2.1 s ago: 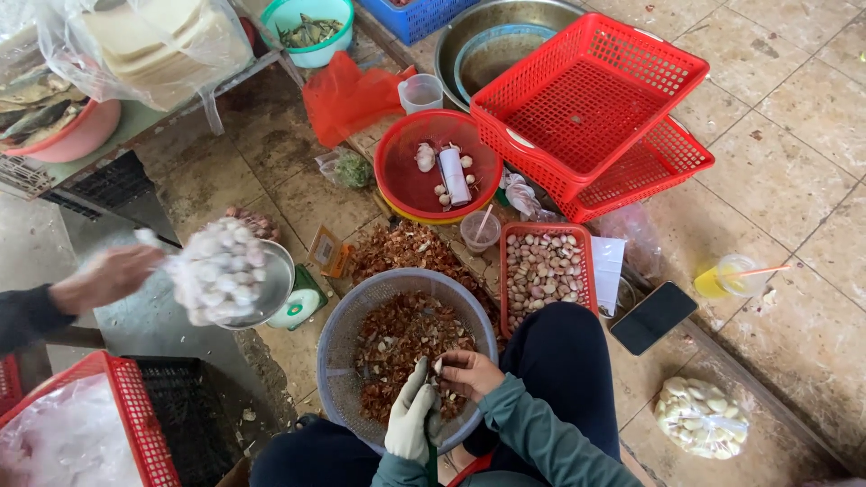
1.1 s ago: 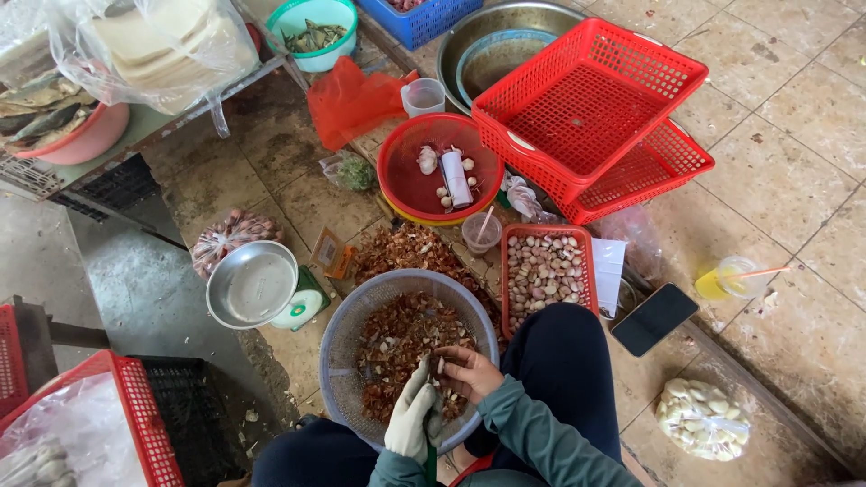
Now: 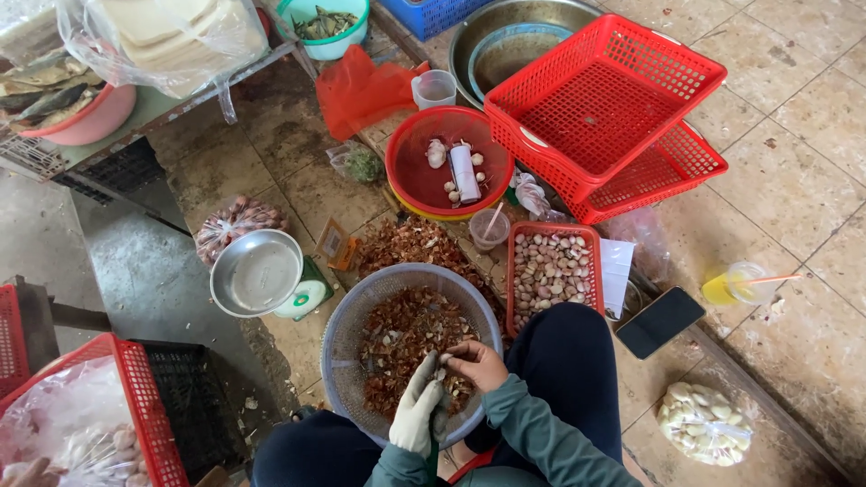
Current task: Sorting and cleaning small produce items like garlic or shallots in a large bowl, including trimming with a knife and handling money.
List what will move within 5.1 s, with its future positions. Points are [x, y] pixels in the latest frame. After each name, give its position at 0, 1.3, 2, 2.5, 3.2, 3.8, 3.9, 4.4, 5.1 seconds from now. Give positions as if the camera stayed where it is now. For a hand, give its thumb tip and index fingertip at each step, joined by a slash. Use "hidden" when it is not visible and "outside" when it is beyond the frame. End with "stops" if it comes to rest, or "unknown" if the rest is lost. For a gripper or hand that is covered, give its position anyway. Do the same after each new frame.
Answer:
green-handled knife: [436, 414] [398, 417] [413, 406] [404, 419] [414, 418] [406, 415] stops
left hand: [434, 385]/[430, 357] [392, 391]/[371, 368] [409, 377]/[393, 347] [389, 375]/[377, 352] [408, 382]/[394, 354] [391, 377]/[378, 355] stops
right hand: [450, 362]/[448, 354] [394, 325]/[392, 317] [432, 329]/[426, 317] [445, 358]/[447, 348] [429, 335]/[424, 325] [443, 387]/[411, 368] [433, 378]/[413, 371] [440, 326]/[431, 312] [431, 333]/[431, 332]

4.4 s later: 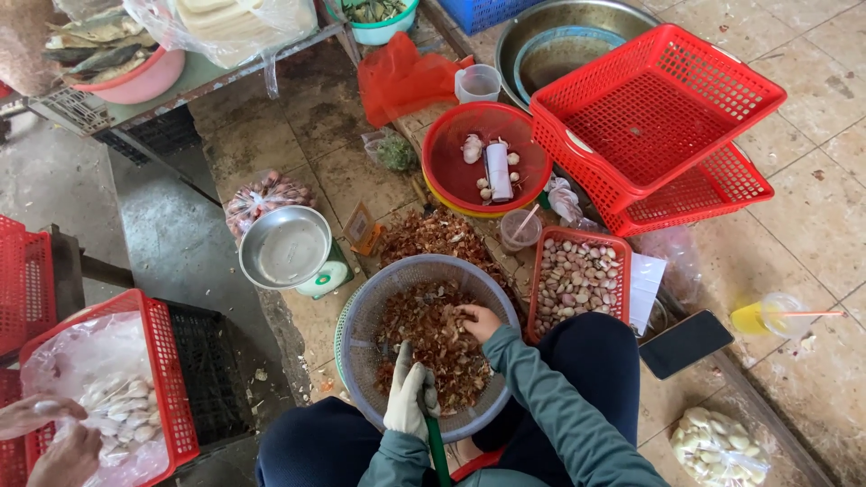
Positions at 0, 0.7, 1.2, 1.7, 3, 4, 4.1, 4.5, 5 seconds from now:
green-handled knife: [428, 406] [428, 406] [428, 409] [427, 406] [412, 398] [430, 402] [428, 398] [414, 396] [426, 392]
left hand: [415, 367]/[404, 344] [416, 367]/[410, 346] [414, 368]/[404, 348] [413, 366]/[405, 345] [391, 361]/[378, 341] [426, 369]/[405, 343] [427, 375]/[399, 347] [396, 363]/[406, 354] [411, 363]/[403, 337]
right hand: [464, 322]/[457, 308] [455, 329]/[455, 328] [445, 353]/[433, 350] [461, 320]/[456, 303] [453, 338]/[449, 322] [506, 316]/[503, 304] [487, 329]/[485, 315] [473, 369]/[459, 364] [455, 349]/[453, 337]

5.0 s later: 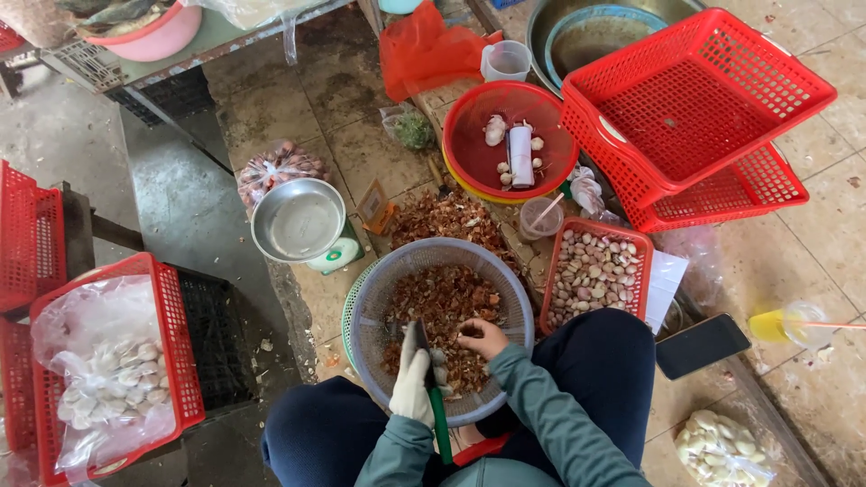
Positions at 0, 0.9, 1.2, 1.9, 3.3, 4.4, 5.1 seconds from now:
green-handled knife: [432, 384] [446, 390] [451, 392] [448, 390] [426, 388] [341, 400] [363, 392]
left hand: [418, 353]/[410, 326] [450, 367]/[440, 332] [456, 373]/[450, 336] [446, 366]/[441, 333] [416, 352]/[402, 328] [318, 367]/[312, 337] [346, 358]/[343, 329]
right hand: [460, 339]/[459, 327] [467, 341]/[460, 328] [465, 342]/[457, 327] [468, 340]/[462, 327] [474, 334]/[465, 327] [428, 351]/[429, 352] [407, 351]/[399, 348]

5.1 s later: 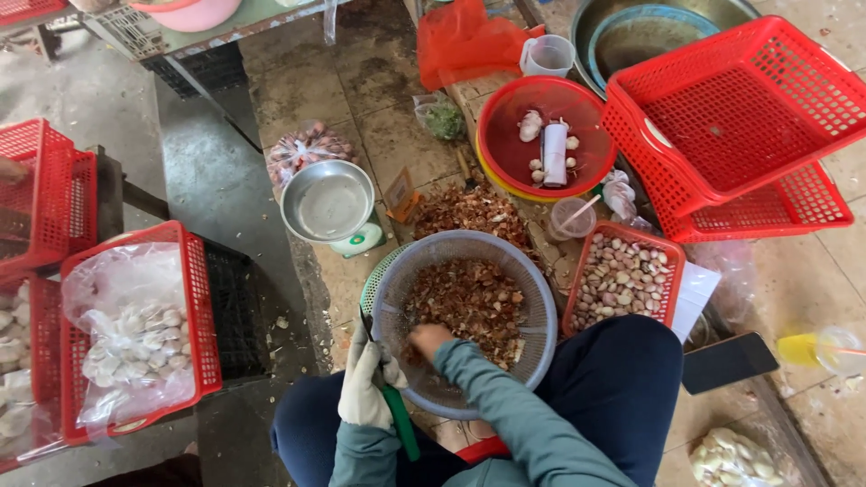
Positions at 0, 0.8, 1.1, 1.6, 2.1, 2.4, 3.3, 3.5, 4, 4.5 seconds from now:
green-handled knife: [384, 381] [478, 386] [482, 383] [467, 392] [466, 386] [454, 379] [466, 385] [473, 389] [471, 389] [466, 383]
small brown-skinned garlic bulb: hidden [497, 338] [498, 336] [482, 340] [479, 331] [488, 332] [494, 336] [494, 338] [494, 343] [486, 335]
left hand: [370, 346]/[368, 317] [490, 373]/[492, 330] [491, 372]/[491, 334] [472, 352]/[479, 347] [468, 347]/[473, 336] [459, 342]/[451, 314] [471, 355]/[460, 321] [483, 367]/[483, 333] [479, 363]/[484, 335] [471, 352]/[466, 323]
right hand: [423, 343]/[415, 339] [503, 337]/[499, 333] [498, 345]/[497, 334] [490, 346]/[484, 338] [484, 345]/[480, 320] [496, 341]/[489, 322] [500, 345]/[490, 326] [498, 346]/[493, 329] [499, 344]/[490, 326] [491, 339]/[487, 322]

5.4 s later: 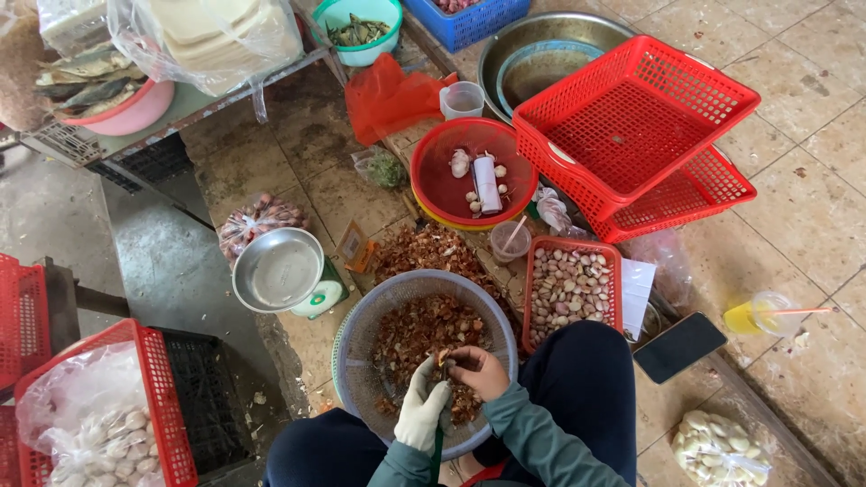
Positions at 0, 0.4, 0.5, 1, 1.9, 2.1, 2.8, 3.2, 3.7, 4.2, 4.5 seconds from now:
green-handled knife: [440, 413] [431, 407] [435, 412] [431, 408] [440, 414] [430, 409] [406, 409] [397, 411] [436, 414] stops
left hand: [441, 386]/[432, 360] [422, 371]/[430, 371] [434, 377]/[435, 364] [421, 374]/[429, 370] [440, 388]/[435, 355] [426, 377]/[424, 351] [391, 372]/[380, 352] [383, 374]/[367, 349] [434, 382]/[424, 353] [438, 387]/[432, 353] [437, 386]/[433, 355]
right hand: [451, 370]/[449, 356] [451, 372]/[440, 356] [451, 369]/[442, 354] [451, 369]/[442, 356] [456, 368]/[454, 354] [465, 358]/[459, 344] [464, 362]/[455, 351] [435, 363]/[438, 370] [450, 345]/[443, 332] [455, 353]/[453, 343] [452, 360]/[453, 350]

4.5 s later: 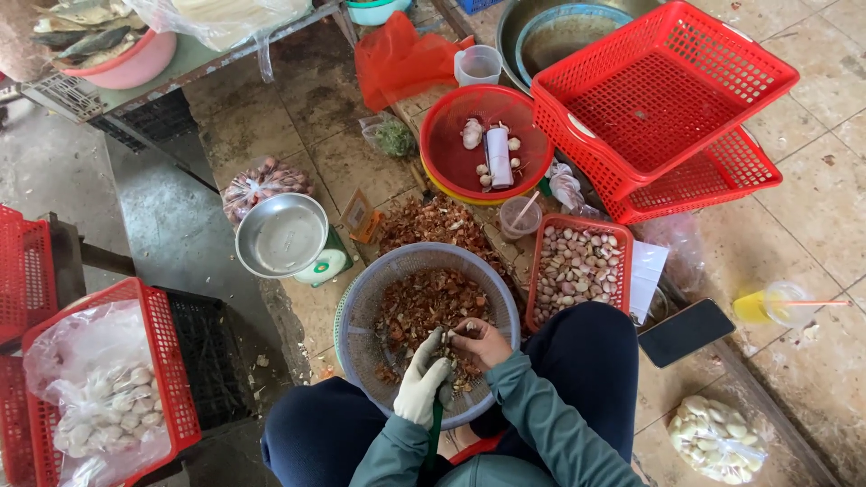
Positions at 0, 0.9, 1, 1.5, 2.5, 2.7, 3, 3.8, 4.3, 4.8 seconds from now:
left hand: [441, 363]/[437, 333] [429, 357]/[414, 322] [440, 362]/[433, 329] [424, 350]/[427, 337] [443, 368]/[441, 334] [445, 367]/[442, 336] [440, 367]/[439, 333] [443, 370]/[441, 334] [439, 365]/[435, 332] [453, 377]/[446, 338]

